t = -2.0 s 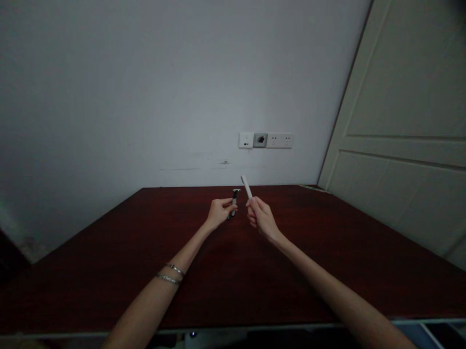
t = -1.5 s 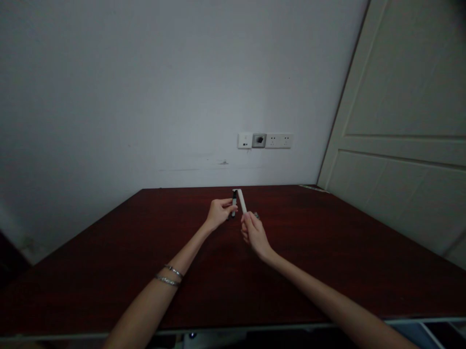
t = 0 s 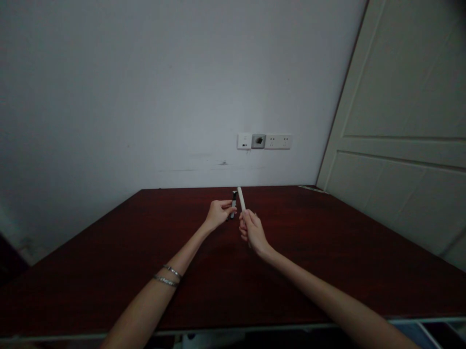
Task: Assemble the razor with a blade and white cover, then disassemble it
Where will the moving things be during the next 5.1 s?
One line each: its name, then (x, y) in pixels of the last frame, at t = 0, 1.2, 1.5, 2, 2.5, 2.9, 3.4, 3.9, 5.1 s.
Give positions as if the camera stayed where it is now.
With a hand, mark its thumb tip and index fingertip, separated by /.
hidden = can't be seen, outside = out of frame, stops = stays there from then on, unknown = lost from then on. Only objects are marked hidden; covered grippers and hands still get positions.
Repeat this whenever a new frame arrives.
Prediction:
white toothbrush: (244, 210) (244, 234) stops
teal razor blade cartridge: hidden (250, 215) (250, 215) (250, 215) (250, 215) (250, 216) (251, 212) (241, 210) (241, 208)
left hand: (235, 209)/(238, 204) (229, 204)/(229, 201) (232, 207)/(233, 204) (234, 210)/(235, 206) (235, 211)/(235, 207) (237, 211)/(235, 207) (238, 213)/(235, 210) (239, 211)/(237, 208) (239, 207)/(237, 205)
right hand: (243, 211)/(241, 220) (245, 235)/(241, 234) (241, 239)/(236, 237) (246, 223)/(240, 220) (254, 216)/(252, 218) (254, 216)/(252, 218) (255, 211)/(254, 213) (245, 210)/(244, 211) (246, 213)/(240, 211)

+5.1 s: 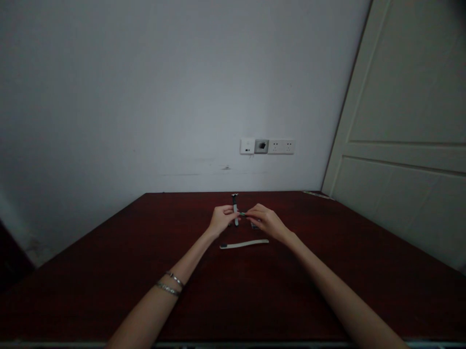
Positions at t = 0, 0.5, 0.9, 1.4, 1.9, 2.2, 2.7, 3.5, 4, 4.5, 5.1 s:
black and silver razor handle: (235, 210) (231, 209) (234, 210) (237, 211) (237, 211) (237, 212) (237, 215) (237, 216) (237, 215) (236, 214) (227, 206)
teal razor blade cartridge: (243, 214) (246, 199) (243, 197) (241, 197) (240, 198) (240, 198) (238, 201) (239, 202) (238, 202) (237, 201) (223, 191)
left hand: (241, 213)/(239, 210) (235, 211)/(233, 208) (239, 217)/(237, 214) (241, 218)/(238, 217) (241, 218)/(237, 217) (242, 218)/(237, 219) (245, 220)/(238, 223) (244, 219)/(238, 222) (245, 219)/(238, 222) (244, 218)/(239, 219) (234, 206)/(231, 202)
right hand: (249, 219)/(243, 217) (250, 198)/(247, 199) (247, 195)/(244, 197) (245, 197)/(243, 197) (243, 199)/(242, 199) (243, 199)/(241, 199) (242, 200)/(239, 203) (243, 202)/(239, 204) (243, 203)/(239, 205) (243, 200)/(238, 202) (241, 207)/(238, 206)

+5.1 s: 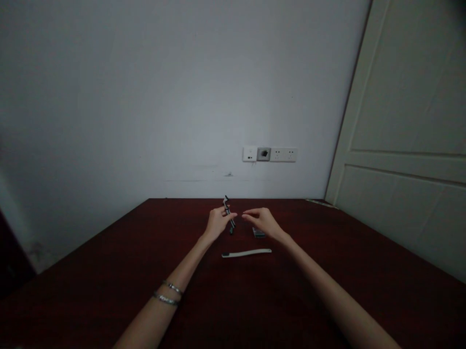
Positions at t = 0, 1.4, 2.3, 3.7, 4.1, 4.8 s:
black and silver razor handle: (229, 214) (242, 231) (242, 235) stops
teal razor blade cartridge: (226, 199) (240, 221) stops
dark razor blade cartridge: (231, 232) (232, 230) (227, 221) (245, 223) (245, 217) (235, 224)
left hand: (237, 214)/(234, 209) (230, 235)/(235, 226) (230, 226)/(233, 212) (241, 225)/(242, 210) (243, 222)/(245, 225) (235, 223)/(235, 230)
right hand: (244, 215)/(241, 214) (242, 239)/(246, 240) (248, 219)/(251, 226) (245, 221)/(245, 225) (246, 214)/(246, 218) (249, 216)/(248, 218)

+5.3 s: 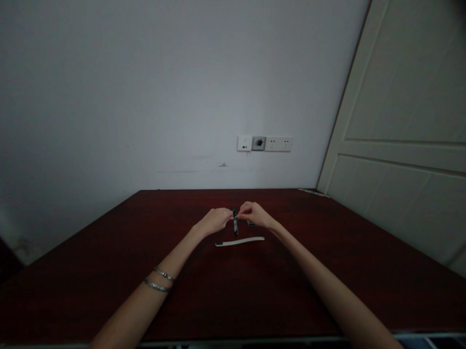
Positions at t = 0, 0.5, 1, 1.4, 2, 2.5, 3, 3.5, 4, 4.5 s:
black and silver razor handle: (235, 224) (235, 224) (235, 224) (235, 224) (235, 224) (235, 224) (262, 214) (285, 206) (306, 217) (305, 217)
teal razor blade cartridge: (233, 212) (233, 212) (233, 212) (233, 212) (233, 212) (233, 212) (258, 205) (280, 198) (300, 208) (298, 208)
dark razor blade cartridge: (236, 215) (247, 213) (253, 216) (253, 218) (253, 218) hidden hidden hidden hidden hidden
left hand: (231, 218)/(231, 221) (240, 219)/(242, 215) (251, 227)/(252, 209) (250, 226)/(251, 209) (249, 226)/(250, 207) (224, 197)/(226, 184) (217, 197)/(223, 189) (245, 222)/(246, 210) (249, 227)/(251, 215) (251, 228)/(251, 213)
right hand: (238, 217)/(237, 218) (247, 214)/(247, 215) (254, 216)/(254, 219) (253, 218)/(253, 220) (253, 219)/(251, 220) (237, 222)/(239, 224) unknown

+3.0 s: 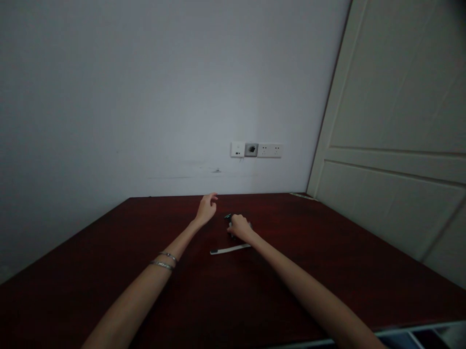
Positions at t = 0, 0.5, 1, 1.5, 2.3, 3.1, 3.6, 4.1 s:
black and silver razor handle: (256, 220) (278, 211) (297, 221) (297, 221) hidden (299, 224) stops
clear blade cartridge case: (247, 227) (247, 227) (246, 226) (247, 226) (260, 225) (309, 219) (309, 225) (309, 225)
teal razor blade cartridge: (252, 210) (273, 203) (292, 213) stops
left hand: (212, 204)/(218, 195) (239, 228)/(240, 216) (244, 233)/(246, 221) (246, 234)/(245, 219) (259, 234)/(261, 215) (242, 231)/(243, 231) (239, 239)/(239, 238) (237, 249)/(236, 246)

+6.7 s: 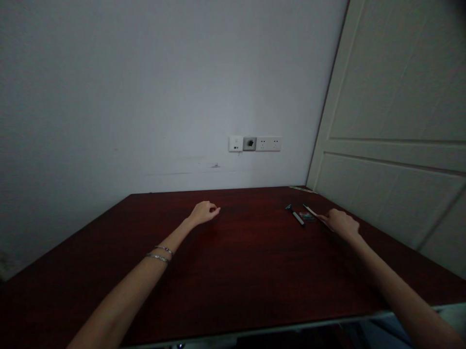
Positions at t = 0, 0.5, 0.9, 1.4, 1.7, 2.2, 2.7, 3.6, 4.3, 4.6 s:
black and silver razor handle: (297, 216) (297, 216) (297, 216) (297, 216) (297, 216) (297, 216) (297, 216) (295, 215) (265, 192) (240, 189)
teal razor blade cartridge: (288, 207) (288, 207) (288, 207) (288, 207) (288, 207) (288, 207) (288, 207) (288, 206) (259, 181) (232, 175)
left hand: (220, 209)/(216, 212) (202, 217)/(203, 216) (204, 217)/(207, 215) (204, 219)/(207, 217) (203, 219)/(207, 217) (203, 220)/(207, 216) (203, 220)/(207, 217) (203, 220)/(206, 216) (227, 208)/(229, 209) (237, 190)/(238, 198)
right hand: (315, 214)/(325, 219) (252, 211)/(255, 211) (254, 216)/(256, 211) (255, 216)/(257, 212) (256, 216)/(257, 212) (256, 217)/(257, 213) (257, 217)/(257, 213) (299, 221)/(302, 219) (270, 201)/(270, 201) (245, 197)/(245, 198)

